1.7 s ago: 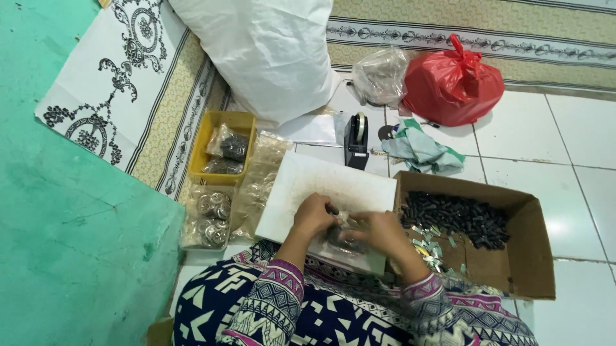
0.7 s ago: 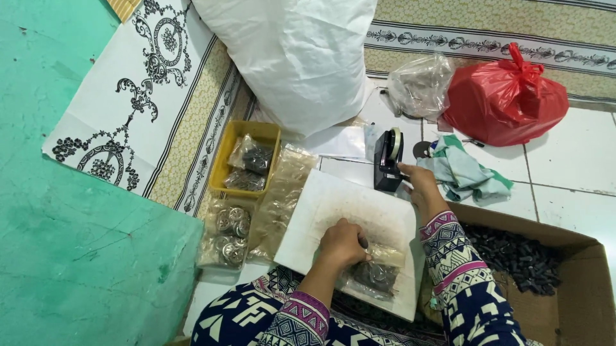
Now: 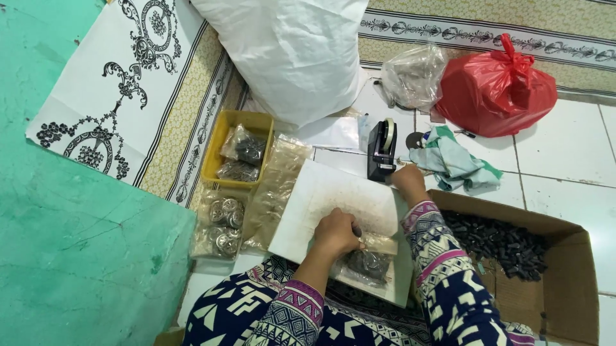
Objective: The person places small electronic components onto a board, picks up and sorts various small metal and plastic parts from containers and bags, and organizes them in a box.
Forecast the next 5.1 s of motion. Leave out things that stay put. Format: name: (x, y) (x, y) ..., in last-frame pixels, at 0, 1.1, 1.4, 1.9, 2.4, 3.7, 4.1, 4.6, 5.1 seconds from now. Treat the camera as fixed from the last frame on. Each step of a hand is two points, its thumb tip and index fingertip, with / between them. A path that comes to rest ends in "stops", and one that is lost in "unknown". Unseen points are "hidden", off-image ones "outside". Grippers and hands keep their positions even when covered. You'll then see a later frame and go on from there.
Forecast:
clear plastic bag of dark parts: (368, 261) (365, 261) (363, 260) (362, 258) (363, 259) (382, 236) (385, 228) (345, 216) (256, 170)
left hand: (362, 246)/(355, 236) (366, 245)/(354, 235) (365, 245)/(354, 234) (366, 246)/(353, 231) (372, 250)/(363, 232) (389, 229)/(369, 218) (387, 240)/(380, 213) (346, 224)/(333, 201) (249, 166)/(232, 164)
right hand: (394, 181)/(402, 179) (371, 250)/(372, 252) (372, 252)/(377, 245) (370, 244)/(385, 238) (385, 240)/(392, 233) (386, 241)/(394, 230) (394, 238)/(397, 226) (353, 224)/(361, 196) (256, 170)/(265, 150)

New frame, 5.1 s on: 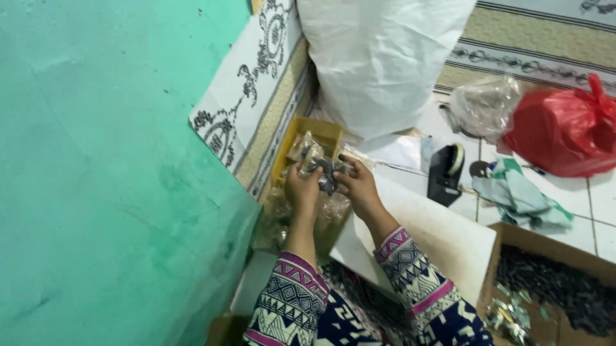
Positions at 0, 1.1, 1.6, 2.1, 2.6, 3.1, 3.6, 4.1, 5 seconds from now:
clear plastic bag of dark parts: (325, 174) (303, 159) stops
small black component: hidden hidden hidden hidden hidden (521, 294) (451, 288) (424, 289) (430, 302)
left hand: (322, 169)/(303, 165) (393, 204)/(396, 190) (487, 301)/(496, 294) (513, 307)/(523, 300) (520, 296)/(523, 287) (534, 305)/(531, 294) (466, 307)/(460, 287) (438, 310)/(434, 294) (438, 313)/(440, 304)
right hand: (333, 174)/(341, 156) (405, 211)/(404, 198) (561, 316)/(564, 306) (530, 297)/(533, 306) (523, 292)/(518, 291) (525, 298)/(526, 301) (513, 290)/(512, 283) (448, 301)/(445, 295) (451, 320)/(446, 312)

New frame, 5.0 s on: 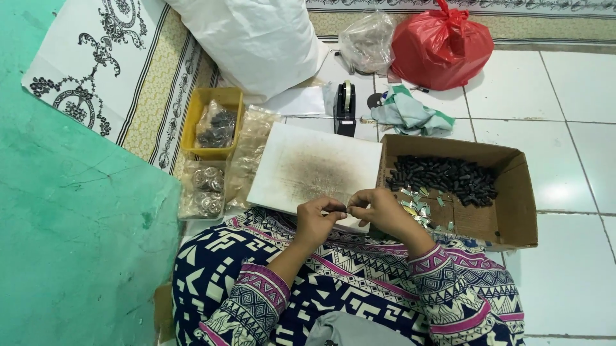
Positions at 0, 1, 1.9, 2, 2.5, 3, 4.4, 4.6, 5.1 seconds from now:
small black component: (339, 209) (312, 184) (301, 181) (300, 180) (297, 178) stops
small black component: hidden hidden hidden hidden hidden hidden (356, 204) (335, 204) (325, 196)
left hand: (343, 214)/(343, 206) (296, 192)/(297, 173) (291, 179)/(296, 168) (291, 179)/(296, 169) (332, 180)/(339, 168) (424, 205)/(428, 200) (359, 205)/(359, 202) (337, 208)/(336, 202) (330, 201)/(326, 193)
right hand: (350, 213)/(349, 210) (311, 185)/(312, 181) (305, 182)/(304, 174) (314, 183)/(312, 174) (445, 183)/(446, 174) (440, 192)/(439, 193) (360, 209)/(362, 202) (343, 207)/(342, 202) (336, 195)/(338, 191)

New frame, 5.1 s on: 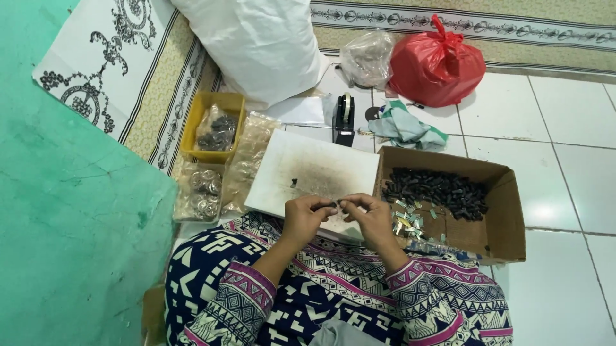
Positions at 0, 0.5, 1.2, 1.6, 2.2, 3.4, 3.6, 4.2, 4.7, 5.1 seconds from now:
small black component: (329, 205) (334, 206) (334, 206) (321, 182) (303, 175) (300, 179) stops
small black component: hidden hidden hidden hidden hidden hidden hidden hidden (421, 194) (360, 209)
left hand: (334, 210)/(331, 202) (336, 212)/(334, 201) (337, 213)/(338, 202) (316, 187)/(318, 177) (287, 168)/(290, 155) (390, 203)/(392, 195) (414, 213)/(419, 209) (415, 205)/(419, 202) (425, 198)/(427, 194) (366, 214)/(366, 207)
right hand: (341, 205)/(342, 200) (345, 206)/(344, 203) (346, 208)/(345, 203) (324, 189)/(326, 180) (304, 175)/(304, 170) (442, 208)/(443, 201) (437, 213)/(435, 208) (431, 208)/(430, 210) (431, 197)/(429, 193) (382, 208)/(379, 202)

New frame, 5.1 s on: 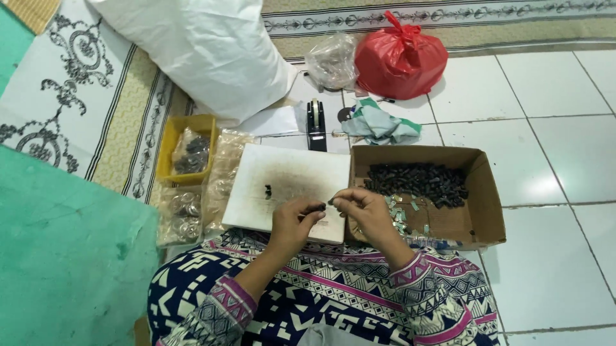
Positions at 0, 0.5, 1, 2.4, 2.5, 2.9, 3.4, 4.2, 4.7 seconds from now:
small black component: (317, 208) (303, 210) (301, 214) (270, 178) stops
left hand: (321, 212)/(321, 204) (299, 215)/(299, 206) (297, 220)/(298, 212) (253, 174)/(256, 164) (253, 175)/(255, 164) (275, 173)/(278, 164) (380, 213)/(386, 209) (385, 191)/(389, 186) (397, 182)/(390, 172)
right hand: (335, 203)/(333, 198) (305, 211)/(305, 208) (303, 214)/(301, 212) (264, 177)/(261, 172) (266, 177)/(262, 172) (303, 175)/(301, 168) (409, 198)/(410, 191) (401, 189)/(397, 184) (400, 182)/(397, 182)

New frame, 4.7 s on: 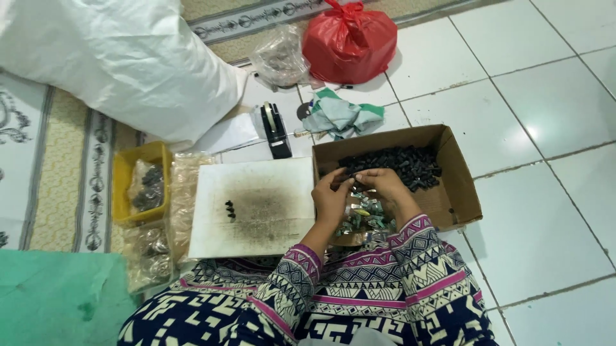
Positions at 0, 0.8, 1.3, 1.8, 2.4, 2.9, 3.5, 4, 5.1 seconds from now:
small black component: (345, 177) (266, 241) (268, 235) (269, 235) (275, 240) (245, 210) (229, 194) (227, 199) (227, 199)
left hand: (352, 180)/(344, 171) (266, 254)/(260, 245) (266, 249)/(262, 240) (263, 250)/(261, 237) (268, 254)/(266, 243) (229, 228)/(228, 215) (205, 197)/(207, 187) (205, 197)/(207, 187) (361, 199)/(363, 194)
right hand: (359, 178)/(358, 177) (269, 248)/(269, 243) (266, 240)/(268, 236) (264, 242)/(265, 238) (273, 248)/(272, 246) (235, 225)/(239, 215) (215, 197)/(212, 193) (215, 198)/(208, 193) (375, 184)/(374, 177)

